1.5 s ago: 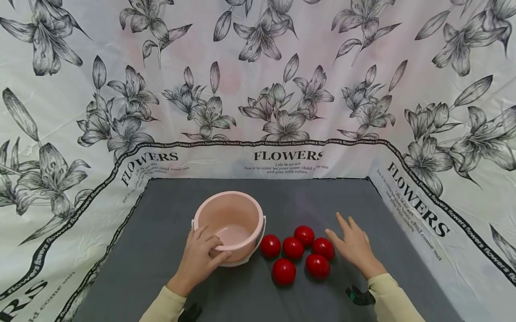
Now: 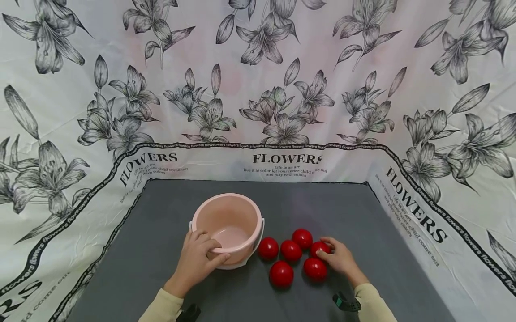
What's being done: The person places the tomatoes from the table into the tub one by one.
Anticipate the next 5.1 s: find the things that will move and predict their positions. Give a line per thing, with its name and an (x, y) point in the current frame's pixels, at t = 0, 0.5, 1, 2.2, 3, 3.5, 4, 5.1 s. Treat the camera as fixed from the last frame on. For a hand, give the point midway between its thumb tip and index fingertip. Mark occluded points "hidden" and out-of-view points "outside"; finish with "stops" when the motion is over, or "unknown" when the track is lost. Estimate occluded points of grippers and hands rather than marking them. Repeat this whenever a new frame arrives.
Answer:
red tomato: (321, 250) (321, 250) (322, 243) (229, 229) (223, 241) hidden hidden (239, 243)
right hand: (322, 244) (322, 245) (325, 236) (229, 226) (227, 246) unknown

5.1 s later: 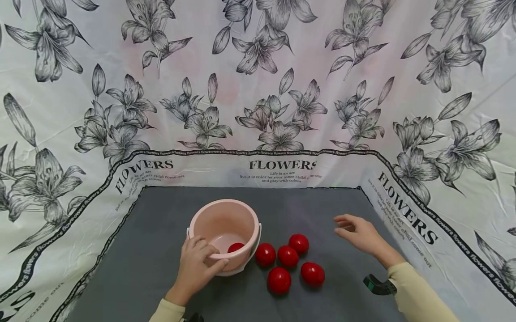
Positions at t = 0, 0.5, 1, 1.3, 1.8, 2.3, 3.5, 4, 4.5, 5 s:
red tomato: (313, 274) (313, 274) (313, 274) (312, 274) (312, 273) (313, 272) (256, 210) (230, 227) (228, 238) (225, 242)
right hand: (336, 225) (347, 248) (327, 257) (315, 263) (312, 264) (315, 262) (257, 205) (231, 221) (227, 235) (227, 243)

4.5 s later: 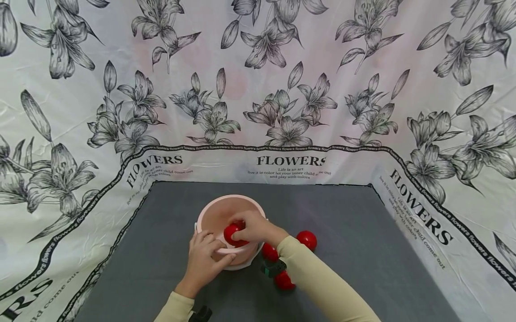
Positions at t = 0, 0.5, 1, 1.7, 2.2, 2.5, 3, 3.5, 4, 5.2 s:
red tomato: (235, 234) (232, 238) (230, 240) (223, 237) stops
right hand: (234, 230) (234, 239) (234, 246) (231, 248) (229, 240) (242, 221) (310, 211) (331, 227) (324, 232) (310, 233)

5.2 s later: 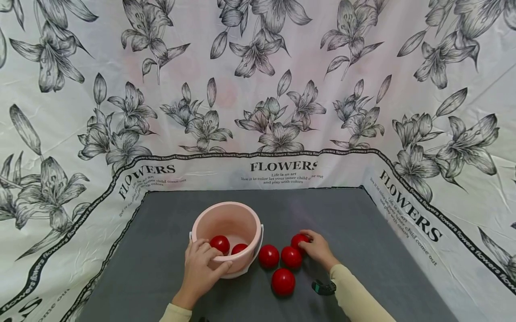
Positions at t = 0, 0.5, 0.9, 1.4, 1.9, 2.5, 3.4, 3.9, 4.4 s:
red tomato: (301, 241) (301, 242) (302, 241) (303, 230) (291, 206) (246, 211) (229, 243) (224, 247) hidden
right hand: (304, 236) (304, 237) (306, 236) (308, 223) (295, 200) (249, 207) (229, 245) (226, 252) (227, 254)

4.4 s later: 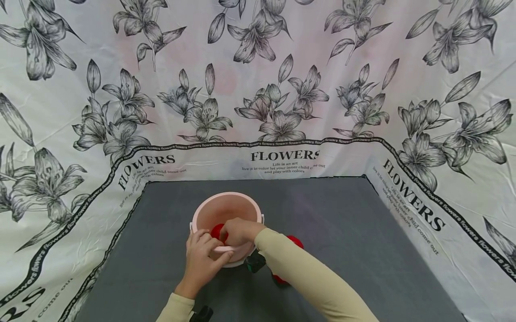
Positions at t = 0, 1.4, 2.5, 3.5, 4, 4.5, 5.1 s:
red tomato: (296, 241) (296, 241) (296, 241) (290, 246) (294, 243) (306, 216) (271, 197)
right hand: (228, 245) (313, 191) (307, 225) (288, 239) (292, 236) (304, 209) (269, 190)

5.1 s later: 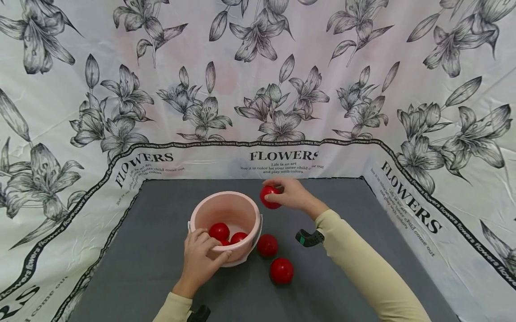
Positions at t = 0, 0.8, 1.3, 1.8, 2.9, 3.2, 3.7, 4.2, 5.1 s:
red tomato: (272, 197) (229, 222) (224, 232) (224, 236) (231, 238) stops
right hand: (269, 190) (227, 220) (224, 235) (225, 241) (238, 213) (272, 195) (306, 205) (296, 219) (277, 234)

